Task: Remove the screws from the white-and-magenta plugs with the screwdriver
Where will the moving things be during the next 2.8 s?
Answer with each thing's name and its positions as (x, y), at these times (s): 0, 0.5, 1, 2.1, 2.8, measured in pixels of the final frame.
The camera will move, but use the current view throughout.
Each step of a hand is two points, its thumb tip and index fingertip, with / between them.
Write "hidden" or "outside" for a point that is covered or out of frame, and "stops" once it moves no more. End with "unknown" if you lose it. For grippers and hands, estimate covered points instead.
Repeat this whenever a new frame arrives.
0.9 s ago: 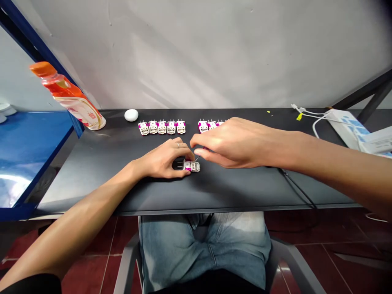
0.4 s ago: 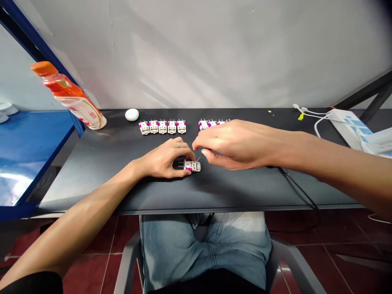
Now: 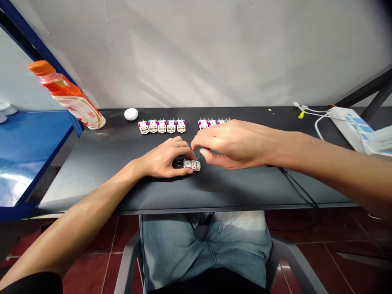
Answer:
red-handled screwdriver: (202, 153) (204, 151) (202, 150) (204, 150) (207, 146)
right hand: (204, 150)/(202, 155) (208, 155)/(197, 155) (204, 151)/(196, 151) (207, 152)/(203, 151) (212, 139)/(208, 143)

